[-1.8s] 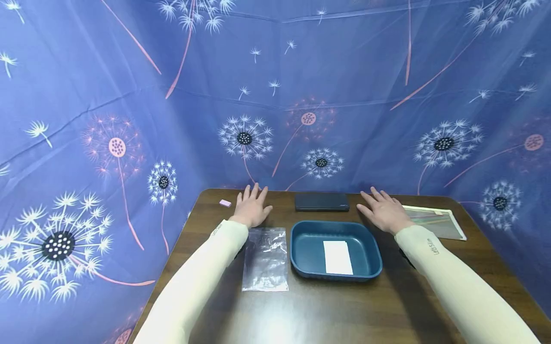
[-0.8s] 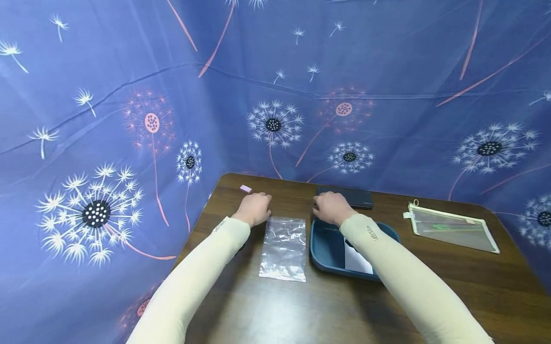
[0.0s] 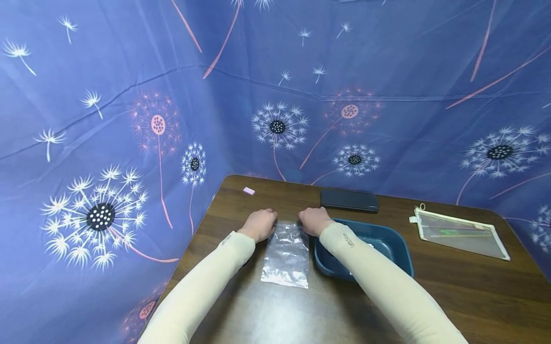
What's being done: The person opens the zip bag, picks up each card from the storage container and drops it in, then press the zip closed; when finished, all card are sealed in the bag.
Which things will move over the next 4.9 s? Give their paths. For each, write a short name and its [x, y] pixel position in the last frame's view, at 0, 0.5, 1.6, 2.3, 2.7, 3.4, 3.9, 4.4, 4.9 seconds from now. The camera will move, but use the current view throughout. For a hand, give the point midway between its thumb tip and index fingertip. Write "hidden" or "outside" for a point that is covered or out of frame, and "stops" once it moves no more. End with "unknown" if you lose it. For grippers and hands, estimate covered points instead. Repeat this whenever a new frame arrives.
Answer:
clear plastic zip bag: [287, 253] [290, 253] [292, 232] [303, 220] [304, 220] [300, 215] [304, 221] stops
left hand: [279, 225] [277, 225] [282, 204] [296, 202] [306, 213] [303, 219] [306, 218] [305, 220] [291, 222]
right hand: [311, 227] [312, 227] [318, 213] [317, 215] [319, 218] [313, 224] [309, 220] [312, 222] [323, 219]

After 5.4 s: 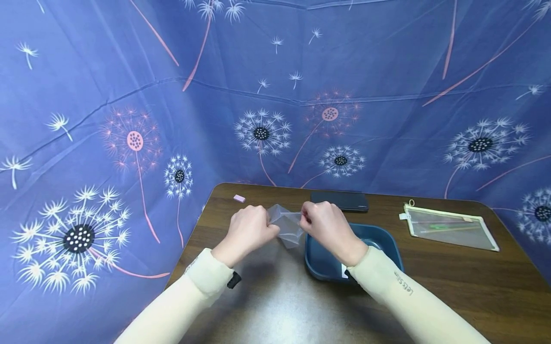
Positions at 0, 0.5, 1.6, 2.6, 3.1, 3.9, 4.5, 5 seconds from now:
white card: [345, 271] [345, 271] [345, 271] [345, 271] [345, 271] [345, 271] [345, 271] [356, 258]
left hand: [269, 232] [273, 222] [275, 213] [281, 221] [276, 222] stops
right hand: [310, 218] [302, 224] [309, 235] [305, 229] [305, 230] [321, 226] [359, 243] [358, 256]

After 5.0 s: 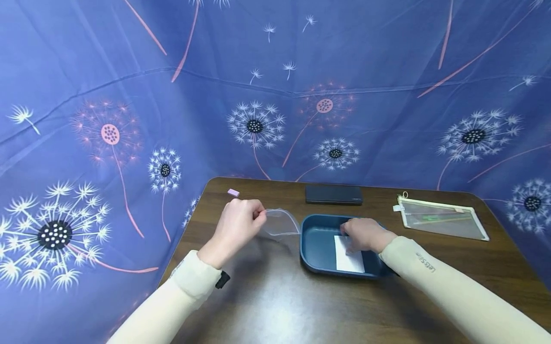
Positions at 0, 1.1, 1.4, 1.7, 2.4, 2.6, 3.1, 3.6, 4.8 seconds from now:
white card: [349, 254] [350, 251] [352, 250] [356, 244] [371, 219] [357, 224] [311, 231] [304, 232] [303, 231]
left hand: [266, 216] [266, 215] [266, 213] [267, 212] [272, 210] [273, 210] [277, 210] [280, 210] [276, 209]
right hand: [352, 249] [354, 242] [358, 238] [358, 234] [346, 203] [334, 202] [308, 217] [299, 221] [341, 224]

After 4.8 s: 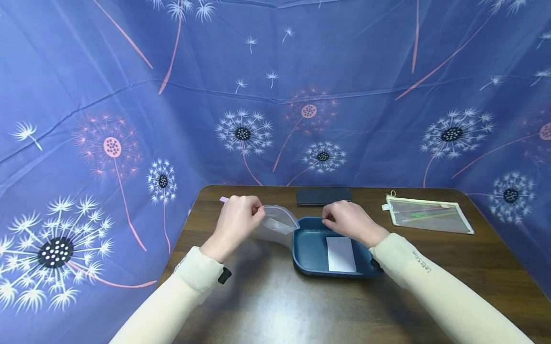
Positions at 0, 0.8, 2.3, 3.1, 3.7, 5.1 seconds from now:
white card: [341, 254] [339, 254] [342, 247] [335, 224] [308, 201] [277, 222]
right hand: [329, 224] [345, 253] [351, 232] [351, 217] [330, 198] [289, 224]

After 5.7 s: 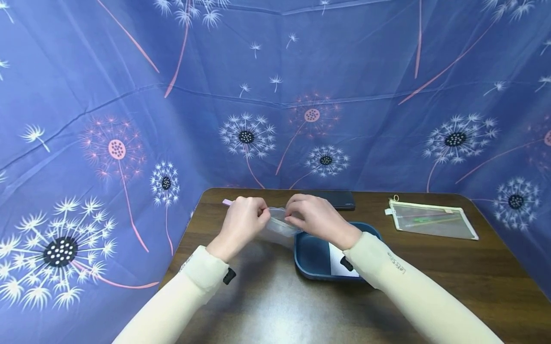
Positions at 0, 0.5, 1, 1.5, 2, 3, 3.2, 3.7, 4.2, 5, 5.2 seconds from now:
white card: [341, 262] [341, 262] [341, 262] [342, 257] [343, 256] [340, 249] [334, 244] [319, 213] [293, 213] [282, 223] [280, 224]
right hand: [291, 222] [323, 216] [345, 241] [345, 257] [347, 254] [352, 239] [348, 239] [340, 211] [318, 211] [295, 225] [293, 226]

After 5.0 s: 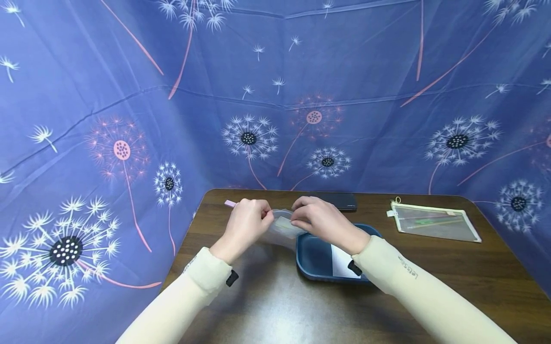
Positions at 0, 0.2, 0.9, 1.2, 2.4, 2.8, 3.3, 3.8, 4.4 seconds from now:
white card: [344, 263] [344, 263] [344, 263] [344, 263] [345, 258] [345, 258] [345, 254] [342, 244] [323, 211]
right hand: [297, 226] [295, 227] [295, 226] [309, 219] [350, 256] [349, 254] [354, 248] [351, 237] [341, 210]

